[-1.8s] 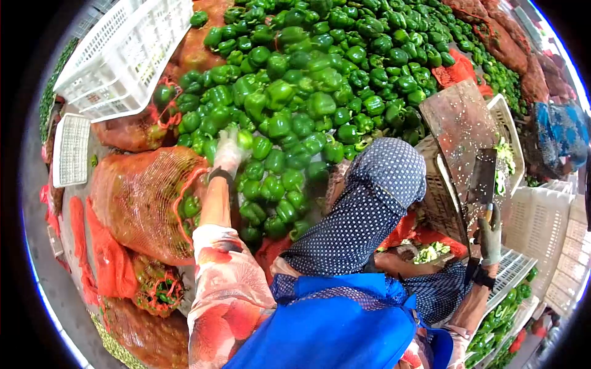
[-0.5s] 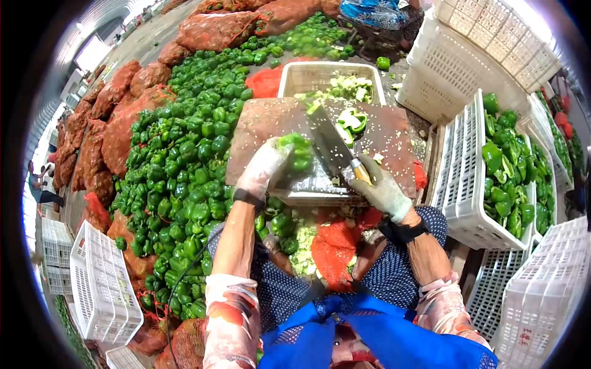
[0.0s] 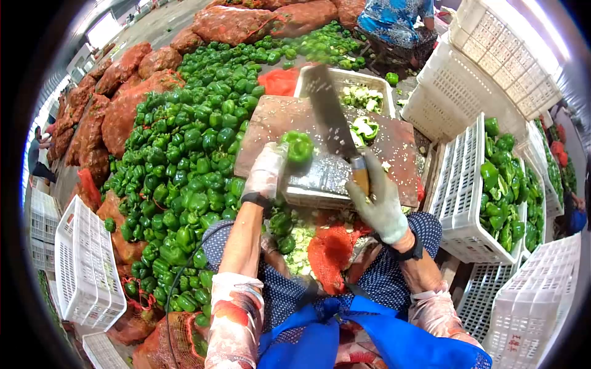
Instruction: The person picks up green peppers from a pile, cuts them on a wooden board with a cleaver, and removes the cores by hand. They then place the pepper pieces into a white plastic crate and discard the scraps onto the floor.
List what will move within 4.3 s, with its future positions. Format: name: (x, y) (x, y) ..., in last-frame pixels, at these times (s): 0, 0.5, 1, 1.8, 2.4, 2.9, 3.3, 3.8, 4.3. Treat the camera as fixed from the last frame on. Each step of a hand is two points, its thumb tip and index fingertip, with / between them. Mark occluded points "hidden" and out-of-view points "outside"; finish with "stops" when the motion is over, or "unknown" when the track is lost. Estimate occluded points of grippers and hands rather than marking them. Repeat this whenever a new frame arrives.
cleaver with wooden handle: (336, 125) (327, 134) (299, 157) (304, 155) (305, 156) (306, 155) (306, 156) (308, 155) (303, 117)
green bell pepper: (297, 148) (314, 146) (326, 137) (326, 137) (326, 137) (326, 137) (326, 137) (326, 137) hidden
green bell pepper: hidden hidden hidden hidden (233, 172) (235, 175) (237, 177) (252, 145) (282, 140)
left hand: (278, 156)/(282, 148) (296, 148)/(296, 152) (167, 165)/(170, 171) (193, 188)/(197, 189) (237, 178)/(225, 171) (234, 166)/(235, 169) (236, 188)/(235, 179) (246, 143)/(243, 136) (274, 143)/(270, 137)
right hand: (352, 186)/(365, 148) (345, 174)/(349, 148) (322, 182)/(325, 158) (328, 181)/(326, 157) (329, 181)/(327, 159) (328, 183)/(327, 160) (329, 184)/(328, 162) (329, 185)/(332, 159) (327, 168)/(335, 135)

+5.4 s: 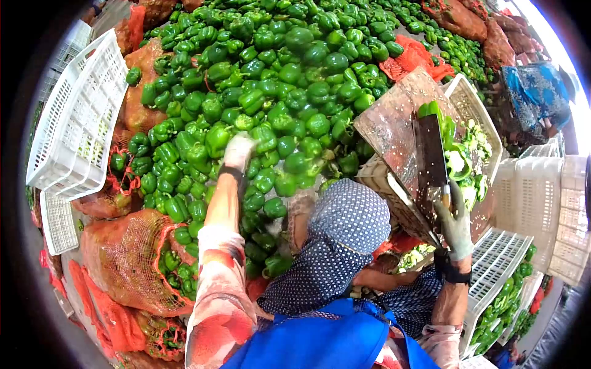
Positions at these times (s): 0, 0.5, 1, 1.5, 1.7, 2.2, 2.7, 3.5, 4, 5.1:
cleaver with wooden handle: (435, 157) (435, 159) (459, 171) (508, 178) (440, 195) (434, 166) (430, 167) (436, 170) (495, 176) (418, 187)
green bell pepper: (262, 139) (271, 148) (432, 134) (419, 144) (418, 142) (419, 112) (419, 112) (419, 112) hidden hidden
large green bell pepper: hidden hidden hidden hidden hidden (218, 148) (212, 138) (337, 102) (431, 140) (419, 127)
left hand: (258, 140)/(252, 140) (276, 142)/(276, 135) (435, 158)/(443, 122) (411, 155)/(412, 130) (410, 156)/(410, 135) (394, 148)/(390, 136) (224, 143)/(213, 125) (317, 110)/(315, 80) (412, 147)/(415, 117) (211, 259)/(211, 256)
right hand: (440, 202)/(450, 180) (439, 202)/(450, 180) (449, 223)/(466, 197) (476, 243)/(507, 222) (446, 221)/(459, 192) (443, 225)/(456, 195) (436, 211)/(447, 188) (440, 216)/(453, 190) (475, 238)/(497, 213) (433, 230)/(442, 205)

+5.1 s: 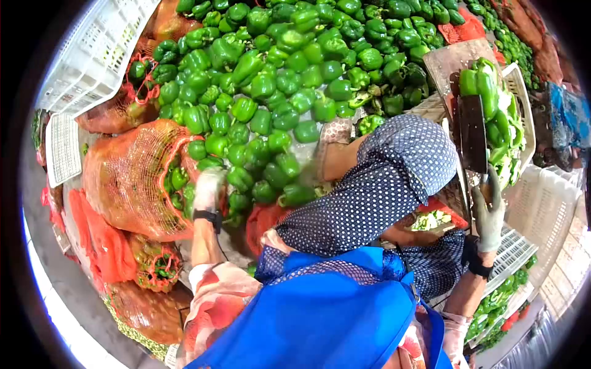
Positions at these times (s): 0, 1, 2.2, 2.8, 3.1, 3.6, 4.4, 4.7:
cleaver with wooden handle: (474, 140) (473, 139) (475, 139) (517, 196) (516, 233) (510, 251) (515, 231) (483, 226)
long green bell pepper: hidden hidden (246, 84) (544, 126) (516, 202) (505, 219) (501, 212) (501, 212)
left hand: (226, 177)/(226, 173) (273, 149)/(258, 133) (236, 72)/(243, 71) (552, 127)/(553, 112) (523, 199)/(526, 197) (508, 223)/(511, 212) unknown
right hand: (479, 187)/(491, 166) (474, 185)/(488, 163) (471, 190)/(487, 167) (492, 236)/(509, 218) (489, 253)/(502, 245) (487, 265)/(498, 261) (488, 256)/(502, 246) (477, 263)/(488, 248)

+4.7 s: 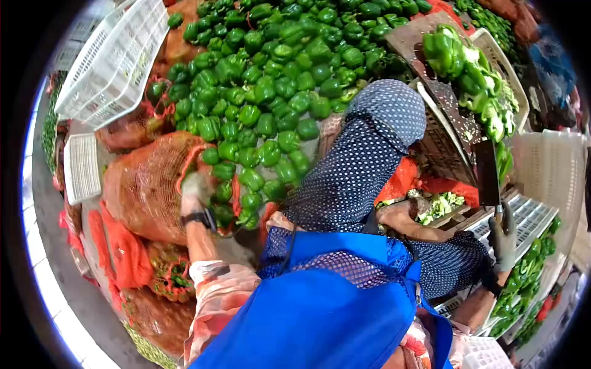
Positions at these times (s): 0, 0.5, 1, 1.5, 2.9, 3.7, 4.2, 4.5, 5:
cleaver with wooden handle: (489, 178) (497, 169) (496, 171) (494, 170) (514, 181) (537, 171) (515, 170) stops
left hand: (212, 179)/(212, 176) (257, 181)/(254, 165) (254, 188)/(251, 169) (252, 181)/(252, 168) (474, 120)/(475, 108) (482, 127)/(478, 121) (481, 140)/(479, 124) (478, 137)/(477, 120) (484, 145)/(482, 124)
right hand: (493, 217)/(501, 201) (498, 205)/(505, 193) (493, 205)/(505, 192) (490, 205)/(504, 191) (501, 221)/(513, 206) (523, 209)/(533, 198) (514, 184)/(510, 180) (510, 173)/(512, 173) (488, 150)/(497, 141)

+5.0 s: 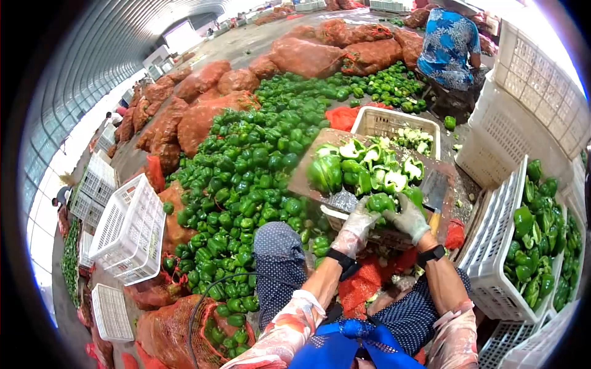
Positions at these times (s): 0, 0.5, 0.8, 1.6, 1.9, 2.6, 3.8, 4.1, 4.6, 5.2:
round green bell pepper: (380, 205) (374, 207) (365, 206) (351, 210) (365, 205) (368, 225) (347, 227) (348, 216) (391, 224) hidden
left hand: (380, 212)/(374, 196) (374, 210)/(368, 193) (352, 200)/(362, 194) (345, 210)/(357, 198) (362, 215)/(362, 188) (365, 222)/(375, 203) (331, 211)/(362, 206) (320, 210)/(341, 202) (335, 205)/(368, 198) (344, 207)/(357, 203)
right hand: (385, 212)/(397, 195) (380, 212)/(387, 195) (392, 211)/(388, 197) (367, 212)/(360, 209) (380, 209)/(369, 206) (369, 239)/(360, 234) (353, 246)/(355, 239) (357, 243)/(358, 224) (393, 237)/(384, 228) (552, 246)/(561, 244)

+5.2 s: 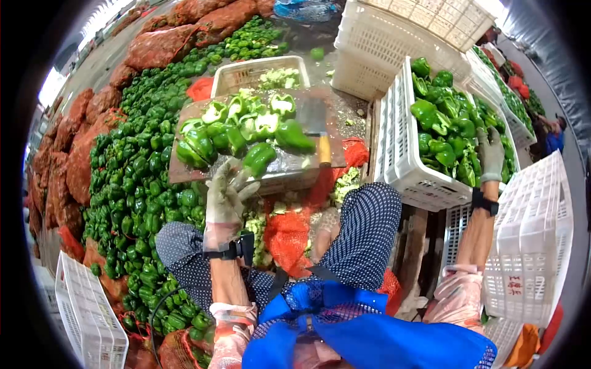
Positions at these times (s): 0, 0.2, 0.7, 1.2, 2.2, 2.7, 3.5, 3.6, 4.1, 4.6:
long green bell pepper: (294, 137) (294, 137) (293, 120) (272, 147) (240, 156) (241, 161) (246, 177) (246, 178) (225, 187) (247, 186)
left hand: (219, 170)/(233, 160) (228, 171)/(241, 164) (231, 175)/(243, 170) (258, 145)/(268, 137) (237, 158)/(239, 143) (225, 166)/(242, 156) (250, 194)/(249, 178) (250, 189)/(246, 174) (195, 190)/(226, 169) (219, 183)/(242, 175)
right hand: (472, 126)/(481, 122) (363, 120)/(367, 104) (290, 131)/(298, 111) (271, 155)/(274, 119) (259, 152)/(252, 150) (257, 163)/(243, 155) (258, 178)/(253, 167) (257, 180)/(257, 159) (255, 182)/(244, 168) (258, 213)/(262, 204)

